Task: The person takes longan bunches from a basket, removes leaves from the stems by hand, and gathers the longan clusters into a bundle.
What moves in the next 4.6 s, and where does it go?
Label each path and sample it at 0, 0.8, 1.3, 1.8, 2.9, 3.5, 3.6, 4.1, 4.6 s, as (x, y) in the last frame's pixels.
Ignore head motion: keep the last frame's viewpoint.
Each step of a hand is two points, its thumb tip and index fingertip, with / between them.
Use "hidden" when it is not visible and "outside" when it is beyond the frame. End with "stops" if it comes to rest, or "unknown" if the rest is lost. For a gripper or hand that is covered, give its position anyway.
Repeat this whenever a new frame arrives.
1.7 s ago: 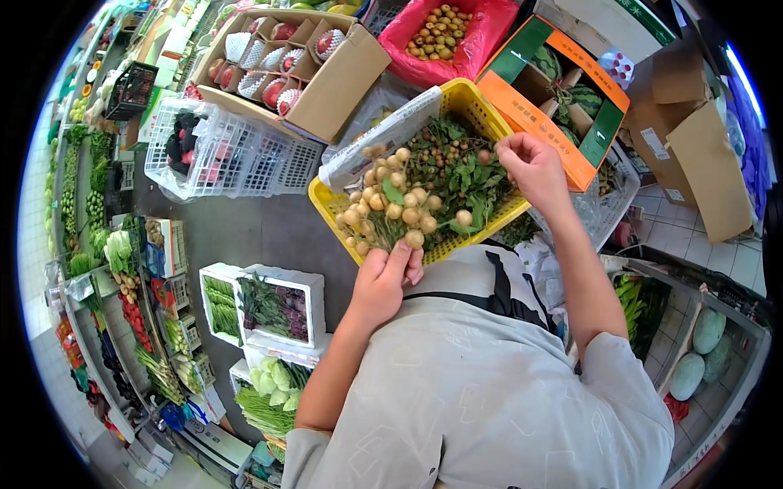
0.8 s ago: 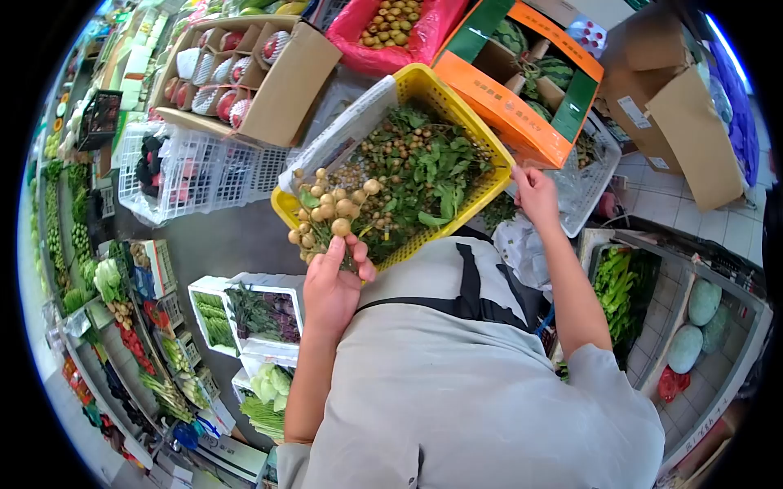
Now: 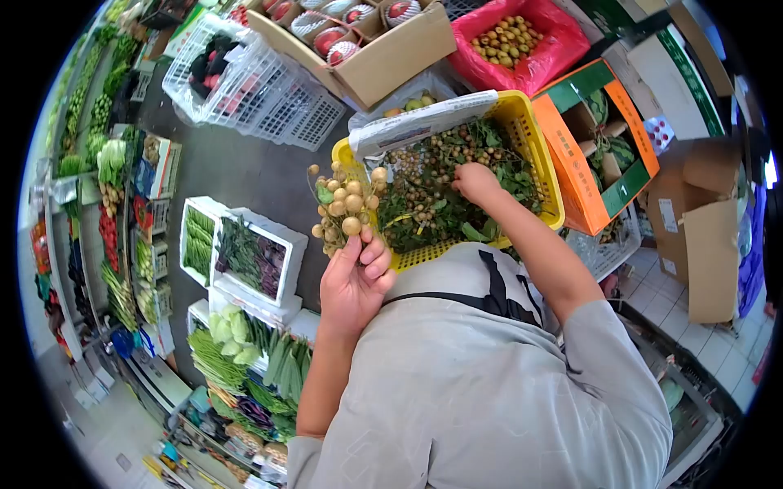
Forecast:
bundle of longan clusters: (346, 205) (395, 184) (381, 187) (360, 190) (360, 188) (348, 192) (354, 191) (412, 185) (412, 196)
short longan sprig: (455, 186) (497, 158) (482, 149) (378, 159) (378, 161) hidden hidden hidden hidden
twig of broad green leaves: hidden (528, 158) (512, 162) (420, 176) (409, 184) (452, 230) (511, 230) hidden hidden
left hand: (351, 235)/(366, 238) (394, 212)/(409, 219) (392, 214)/(408, 219) (399, 209)/(425, 210) (399, 221)/(414, 228) (366, 210)/(382, 216) (369, 214)/(385, 220) (424, 221)/(438, 241) (449, 254)/(451, 271)
right hand: (458, 185)/(463, 182) (550, 173)/(541, 186) (521, 180)/(509, 194) (430, 219)/(429, 214) (414, 231)/(418, 213) (480, 258)/(475, 248) (527, 254)/(532, 245) (479, 177)/(437, 180) (461, 153)/(400, 159)

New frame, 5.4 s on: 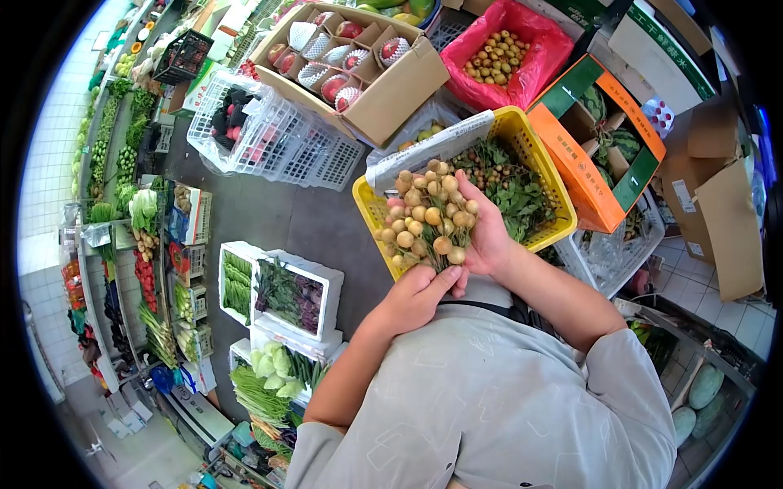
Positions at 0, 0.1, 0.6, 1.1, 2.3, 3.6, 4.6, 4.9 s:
bundle of longan clusters: (428, 220) (431, 219) (434, 221) (437, 231) (382, 239) (366, 248) (355, 225) (359, 221)
branched longan sprig: hidden hidden hidden hidden hidden (475, 165) (463, 211) (452, 222)
left hand: (460, 270)/(464, 288) (461, 273)/(465, 290) (463, 278)/(468, 286) (470, 290)/(469, 290) (390, 265)/(401, 274) (378, 271)/(389, 275) (387, 236)/(404, 237) (395, 229)/(416, 230)
right hand: (464, 168)/(405, 181) (464, 167)/(406, 181) (478, 163)/(403, 174) (480, 175)/(402, 183) (397, 189)/(370, 221) (477, 163)/(482, 165) (492, 178)/(463, 174) (496, 181)/(465, 175)

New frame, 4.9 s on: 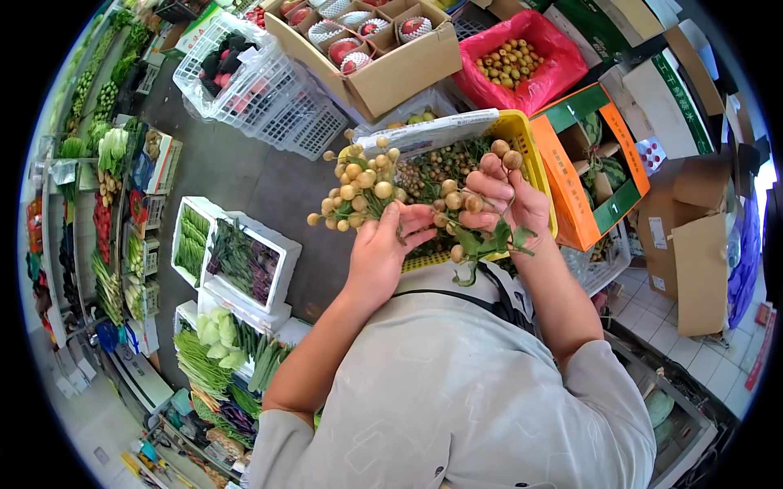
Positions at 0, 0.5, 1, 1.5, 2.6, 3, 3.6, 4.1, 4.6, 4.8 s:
bundle of longan clusters: (356, 187) (339, 194) (336, 198) (342, 197) (332, 203) (344, 199) (353, 195) (382, 196) (368, 198) (369, 197)
branched longan sprig: (467, 205) (434, 224) (424, 235) (427, 236) (449, 202) (468, 187) (461, 190) (451, 155) (383, 186) hidden
left hand: (395, 203)/(416, 208) (369, 204)/(390, 206) (365, 206)/(379, 209) (369, 208)/(381, 210) (359, 212)/(377, 214) (368, 213)/(385, 214) (381, 215)/(399, 221) (411, 221)/(431, 239) (400, 219)/(419, 222) (402, 218)/(421, 217)
right hand: (521, 173)/(493, 160) (482, 190)/(452, 184) (458, 226)/(441, 227) (468, 257)/(446, 230) (503, 212)/(485, 208) (494, 208)/(493, 199) (504, 196)/(501, 187) (490, 164)/(491, 153) (411, 234)/(401, 216) (417, 225)/(409, 209)

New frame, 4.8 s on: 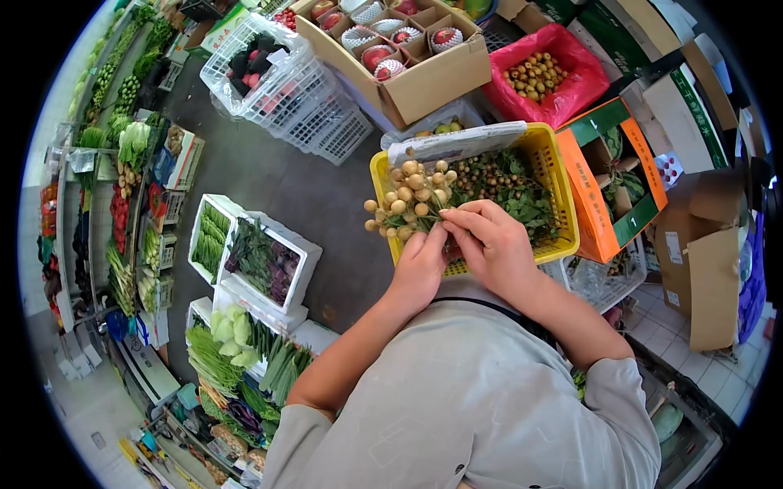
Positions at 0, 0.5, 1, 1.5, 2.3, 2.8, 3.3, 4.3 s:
bundle of longan clusters: (410, 200) (413, 197) (410, 200) (410, 198) (383, 210) (449, 197) (467, 202) (457, 211)
left hand: (440, 223)/(457, 222) (433, 217)/(456, 223) (433, 227)/(453, 238) (420, 214)/(445, 219) (395, 232)/(406, 238) (465, 250)/(451, 256) (469, 259)/(461, 274) (468, 259)/(468, 274)
right hand: (457, 230)/(451, 214) (460, 223)/(456, 209) (464, 228)/(455, 219) (456, 237)/(452, 219) (548, 280)/(552, 275) (483, 172)/(449, 174) (499, 176)/(446, 173) (485, 183)/(435, 186)

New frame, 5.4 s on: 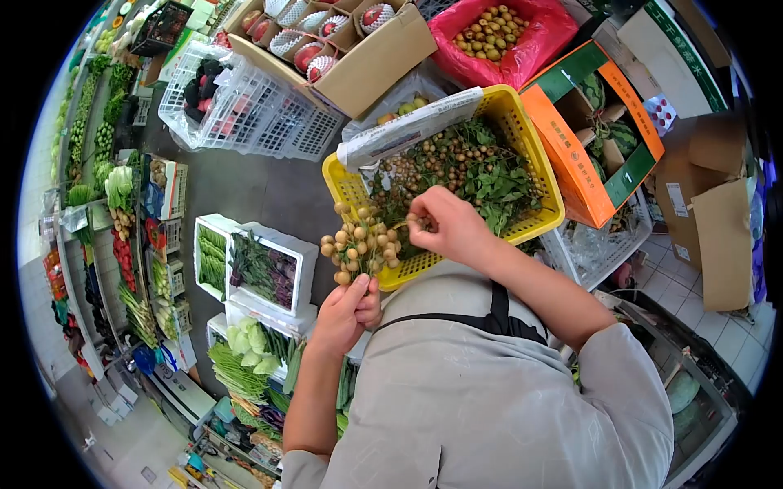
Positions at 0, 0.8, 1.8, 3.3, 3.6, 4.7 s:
bundle of longan clusters: (361, 244) (315, 279) (347, 284) (351, 283) (347, 283) (325, 300)
left hand: (364, 275)/(372, 289) (322, 298)/(331, 305) (347, 298)/(355, 301) (353, 297)/(361, 300) (350, 296)/(358, 299) (329, 315)/(340, 319)
right hand: (413, 225)/(418, 214) (395, 213)/(388, 195) (426, 251)/(432, 243) (436, 188)/(426, 176) (431, 190)/(433, 186) (428, 192)/(435, 191)

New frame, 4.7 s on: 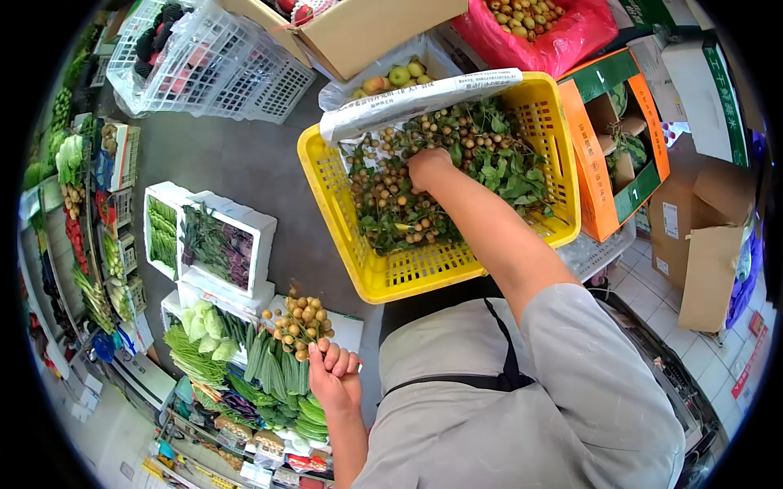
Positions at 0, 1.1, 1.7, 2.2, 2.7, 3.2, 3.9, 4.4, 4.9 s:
bundle of longan clusters: (301, 325) (279, 313) (361, 275) (412, 277) (357, 287) (338, 300) hidden hidden hidden
large loose longan branch: hidden hidden hidden hidden hidden (460, 179) (544, 214) (535, 211) (541, 233)
left hand: (307, 344)/(322, 350) (293, 341)/(315, 353) (365, 323)/(394, 345) (402, 333)/(430, 359) (358, 328)/(390, 346) (352, 332)/(380, 350) unknown
right hand: (423, 181)/(431, 180) (537, 230)/(519, 198) (557, 222)/(539, 200) (509, 207)/(525, 205) (491, 199)/(502, 193) (487, 169)/(482, 159) (653, 176)/(628, 157) (639, 166)/(612, 151) (645, 171)/(620, 171)

